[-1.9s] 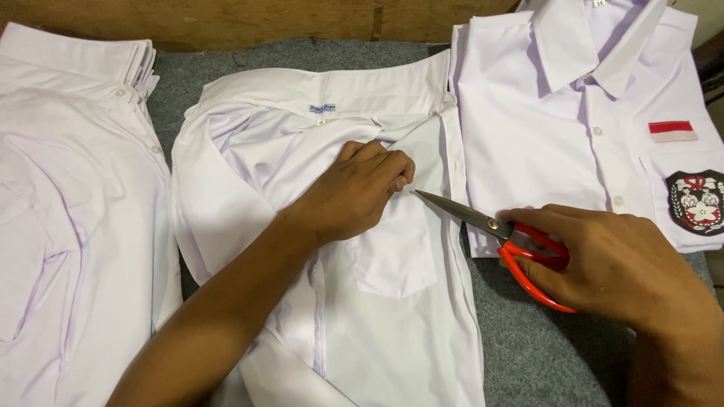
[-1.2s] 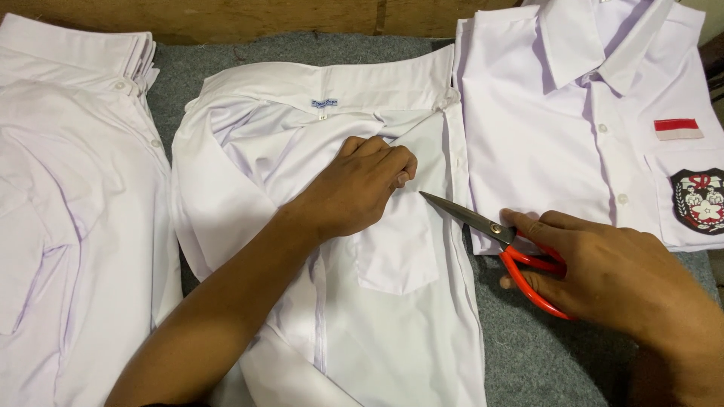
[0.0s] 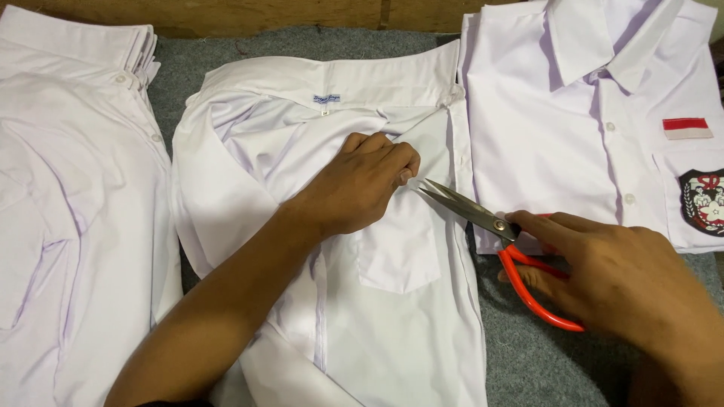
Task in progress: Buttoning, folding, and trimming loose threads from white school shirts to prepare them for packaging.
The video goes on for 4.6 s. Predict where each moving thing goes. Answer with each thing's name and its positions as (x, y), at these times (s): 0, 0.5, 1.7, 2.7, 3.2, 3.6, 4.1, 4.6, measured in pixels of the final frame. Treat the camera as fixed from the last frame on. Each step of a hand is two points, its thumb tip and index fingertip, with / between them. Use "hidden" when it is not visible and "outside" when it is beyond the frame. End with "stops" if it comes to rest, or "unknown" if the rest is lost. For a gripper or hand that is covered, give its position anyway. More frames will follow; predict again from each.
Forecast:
red-handled scissors: (502, 228) (488, 229) (487, 226) (481, 213) (496, 201) (504, 191) stops
left hand: (374, 175)/(401, 182) (392, 170)/(406, 181) (383, 170)/(401, 182) (388, 132)/(393, 146) (382, 128)/(388, 138) (373, 156)/(400, 158) (381, 154)/(382, 165) (389, 146)/(397, 143)
right hand: (525, 274)/(516, 218) (511, 270)/(501, 222) (510, 268)/(496, 223) (500, 251)/(496, 200) (500, 241)/(509, 193) (512, 228)/(515, 182) stops

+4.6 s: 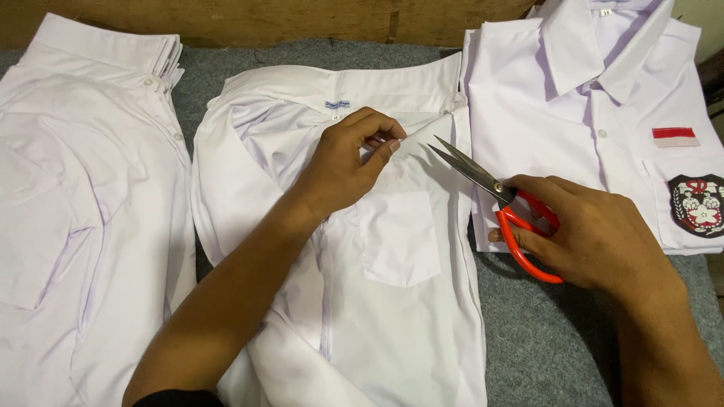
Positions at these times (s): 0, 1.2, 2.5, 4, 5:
red-handled scissors: (502, 192) (469, 195) (455, 186) (467, 175) (488, 169)
left hand: (393, 145)/(401, 143) (409, 146)/(409, 141) (414, 153)/(415, 144) outside outside
right hand: (510, 224)/(512, 186) (478, 224)/(484, 186) (469, 215)/(468, 174) (476, 209)/(479, 170) outside

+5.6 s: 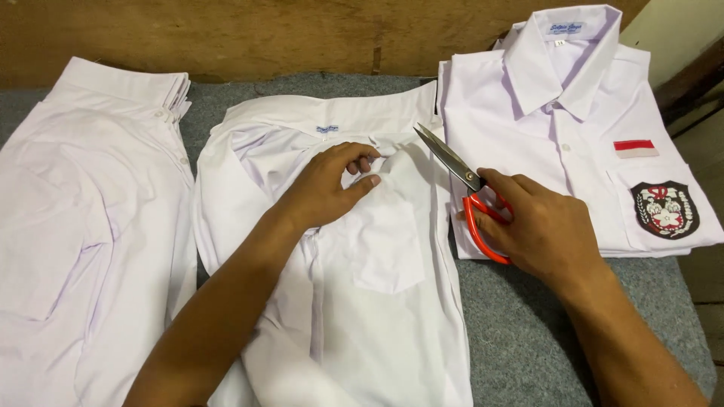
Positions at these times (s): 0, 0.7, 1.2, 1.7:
red-handled scissors: (473, 181) (464, 190) stops
left hand: (374, 180)/(379, 161) (373, 172)/(375, 176) (377, 179)/(382, 182) (373, 174)/(372, 178)
right hand: (480, 212)/(484, 176) (471, 221)/(474, 182) (466, 221)/(471, 181) (465, 226)/(467, 181)

